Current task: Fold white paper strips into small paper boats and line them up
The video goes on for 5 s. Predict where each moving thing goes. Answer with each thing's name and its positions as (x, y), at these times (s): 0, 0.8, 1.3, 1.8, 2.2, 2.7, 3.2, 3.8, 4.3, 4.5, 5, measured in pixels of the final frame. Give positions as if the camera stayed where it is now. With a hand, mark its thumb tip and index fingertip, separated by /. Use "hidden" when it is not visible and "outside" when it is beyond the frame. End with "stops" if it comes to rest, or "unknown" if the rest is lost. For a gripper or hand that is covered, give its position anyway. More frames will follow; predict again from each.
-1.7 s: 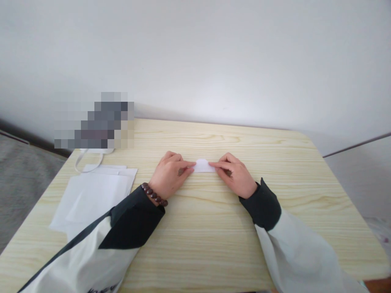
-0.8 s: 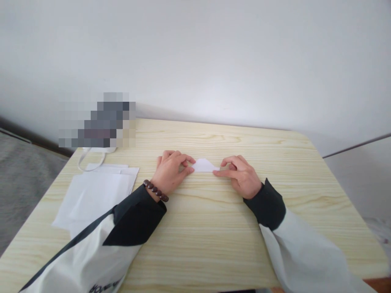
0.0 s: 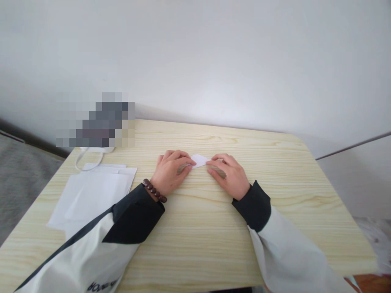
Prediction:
small folded white paper: (199, 161) (201, 166) (201, 167) (203, 165) (203, 167) (203, 164) (198, 170) (198, 169) (199, 169) (200, 171) (202, 169)
left hand: (191, 167)/(195, 165) (197, 172)/(200, 167) (197, 166)/(197, 167) (195, 163)/(188, 167) (199, 173)/(197, 156) (195, 163)/(195, 163) (203, 176)/(202, 162) (195, 167)/(196, 168) (197, 167)/(197, 169) stops
right hand: (209, 170)/(206, 164) (209, 170)/(205, 169) (211, 168)/(206, 168) (215, 164)/(212, 167) (214, 165)/(213, 164) (213, 168)/(210, 166) (211, 169)/(208, 170) (212, 169)/(209, 166) (210, 170)/(209, 168) (211, 168)/(210, 167) (211, 166)/(213, 165)

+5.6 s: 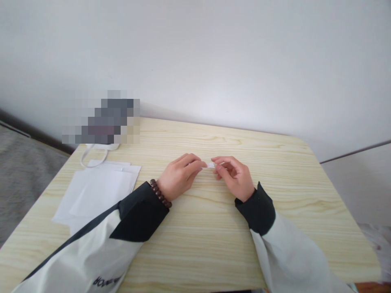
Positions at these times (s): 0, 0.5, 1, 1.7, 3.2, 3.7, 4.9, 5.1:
left hand: (201, 169)/(207, 169) (204, 171)/(209, 166) (204, 171)/(210, 167) (203, 171)/(210, 170) (201, 169)/(201, 166) (202, 165)/(197, 164) (197, 161)/(198, 164) (199, 163)/(201, 165)
right hand: (217, 167)/(215, 165) (217, 170)/(210, 166) (218, 169)/(212, 166) (214, 170)/(214, 173) (214, 169)/(213, 169) (213, 170)/(212, 165) (215, 171)/(211, 171) (215, 170)/(212, 169)

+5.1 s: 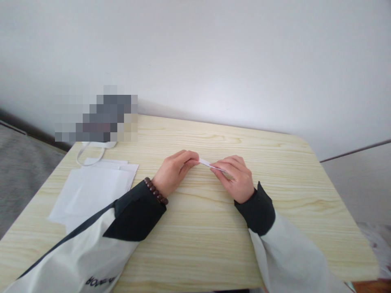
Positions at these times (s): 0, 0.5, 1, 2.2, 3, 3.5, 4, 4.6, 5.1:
small folded white paper: (208, 164) (208, 156) (208, 157) (204, 161) (206, 161) (206, 162) (208, 165) (205, 165) (202, 169)
left hand: (198, 162)/(199, 163) (195, 158)/(193, 158) (196, 158)/(194, 158) (196, 162)/(194, 162) (194, 160)/(192, 161) (193, 160)/(198, 158) (189, 161)/(203, 163) (197, 167)/(203, 164) (203, 176)/(196, 180)
right hand: (213, 169)/(211, 168) (219, 163)/(224, 158) (222, 162)/(221, 162) (222, 165)/(213, 163) (225, 163)/(217, 163) (221, 164)/(215, 165) (222, 166)/(211, 164) (218, 166)/(211, 163) (219, 166)/(220, 158)

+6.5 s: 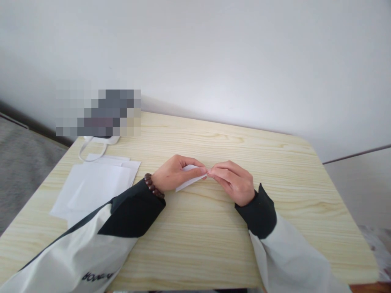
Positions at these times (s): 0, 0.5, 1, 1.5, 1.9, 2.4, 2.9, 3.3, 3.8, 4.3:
small folded white paper: (192, 176) (194, 170) (194, 171) (197, 168) (206, 163) (211, 161) (211, 161) stops
left hand: (208, 171)/(207, 175) (208, 171)/(205, 174) (209, 173)/(205, 175) (209, 172)/(207, 168) (204, 165)/(203, 165) (203, 160)/(194, 158) (199, 152)/(200, 155) (202, 159)/(200, 162) (202, 165)/(200, 168) (201, 162)/(199, 166)
right hand: (214, 176)/(206, 176) (212, 171)/(209, 177) (211, 176)/(210, 181) (215, 172)/(215, 179) (216, 168)/(215, 163) (215, 168)/(214, 165) (216, 167)/(216, 169) stops

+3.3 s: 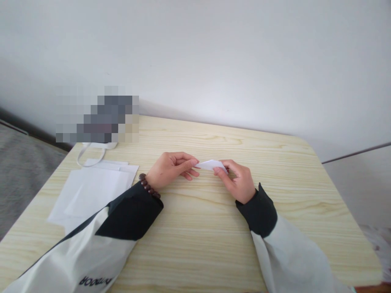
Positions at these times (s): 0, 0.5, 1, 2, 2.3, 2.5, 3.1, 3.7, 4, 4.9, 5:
small folded white paper: (211, 165) (213, 166) (212, 165) (209, 158) (210, 158) (209, 157) (200, 160) (202, 167) stops
left hand: (200, 163)/(198, 165) (201, 168)/(199, 171) (200, 165)/(198, 169) (197, 160)/(194, 166) (201, 165)/(200, 149) (203, 177)/(204, 150) (203, 167)/(203, 148) (207, 175)/(208, 158) (206, 176)/(209, 159) (201, 173)/(210, 156) (200, 172)/(208, 156)
right hand: (217, 169)/(216, 172) (216, 170)/(216, 172) (216, 170)/(216, 173) (222, 163)/(219, 161) (223, 162)/(221, 155) (224, 162)/(219, 156) (212, 174)/(210, 165) (210, 176)/(210, 168) (209, 178)/(210, 171) (210, 169)/(212, 177) (209, 170)/(211, 177)

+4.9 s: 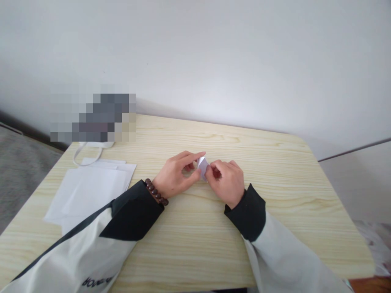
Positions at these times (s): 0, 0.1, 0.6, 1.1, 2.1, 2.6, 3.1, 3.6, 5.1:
small folded white paper: (202, 167) (201, 168) (199, 168) (200, 168) (201, 175) (201, 176) (200, 173) stops
left hand: (198, 171)/(207, 155) (197, 171)/(206, 154) (198, 165)/(202, 155) (196, 161)/(203, 157) (200, 166)/(202, 164) stops
right hand: (207, 168)/(209, 175) (206, 168)/(209, 176) (208, 169)/(204, 164) (210, 169)/(202, 166) (212, 172)/(205, 169) (212, 174)/(206, 171) (210, 173)/(206, 167) (210, 170)/(205, 168) (206, 169)/(202, 168)

